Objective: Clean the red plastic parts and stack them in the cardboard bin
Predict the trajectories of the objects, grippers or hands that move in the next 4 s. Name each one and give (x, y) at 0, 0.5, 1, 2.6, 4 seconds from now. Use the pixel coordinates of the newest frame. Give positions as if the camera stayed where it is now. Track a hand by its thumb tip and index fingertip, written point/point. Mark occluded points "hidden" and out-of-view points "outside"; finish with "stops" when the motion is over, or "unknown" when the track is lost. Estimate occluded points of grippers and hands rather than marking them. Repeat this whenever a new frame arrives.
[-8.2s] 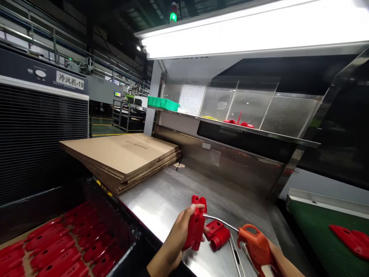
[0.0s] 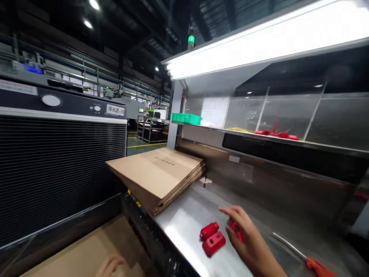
black marker pen: (205, 181) (209, 175) (214, 170) hidden (198, 184)
right hand: (227, 213)/(218, 201) (203, 178)/(204, 176) (209, 170)/(209, 171) unknown

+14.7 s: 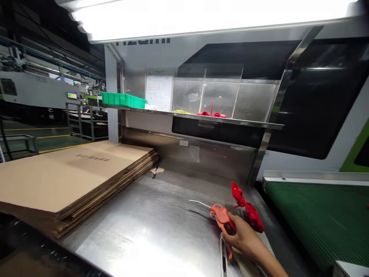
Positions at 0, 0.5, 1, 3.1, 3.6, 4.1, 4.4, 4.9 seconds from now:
orange air blow gun: (223, 219) (185, 213) (188, 213) (192, 200) (186, 211) (183, 207) (186, 203) (191, 190)
right hand: (227, 235)/(223, 223) (188, 225)/(189, 216) (223, 220)/(219, 210) unknown

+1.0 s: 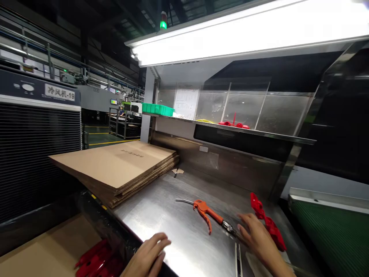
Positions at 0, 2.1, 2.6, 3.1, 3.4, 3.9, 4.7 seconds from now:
orange air blow gun: (206, 211) (213, 196) (206, 205) (203, 203) (205, 201) (209, 191) (212, 195)
pair of red plastic housings on a sprue: (267, 220) (267, 220) (267, 220) (267, 220) (267, 220) (267, 220) (263, 211)
left hand: (162, 254)/(170, 240) (183, 184)/(191, 190) (182, 183)/(185, 190) (184, 185)/(185, 192) (183, 189)/(185, 188) (186, 191)/(187, 194) (186, 195)/(187, 204)

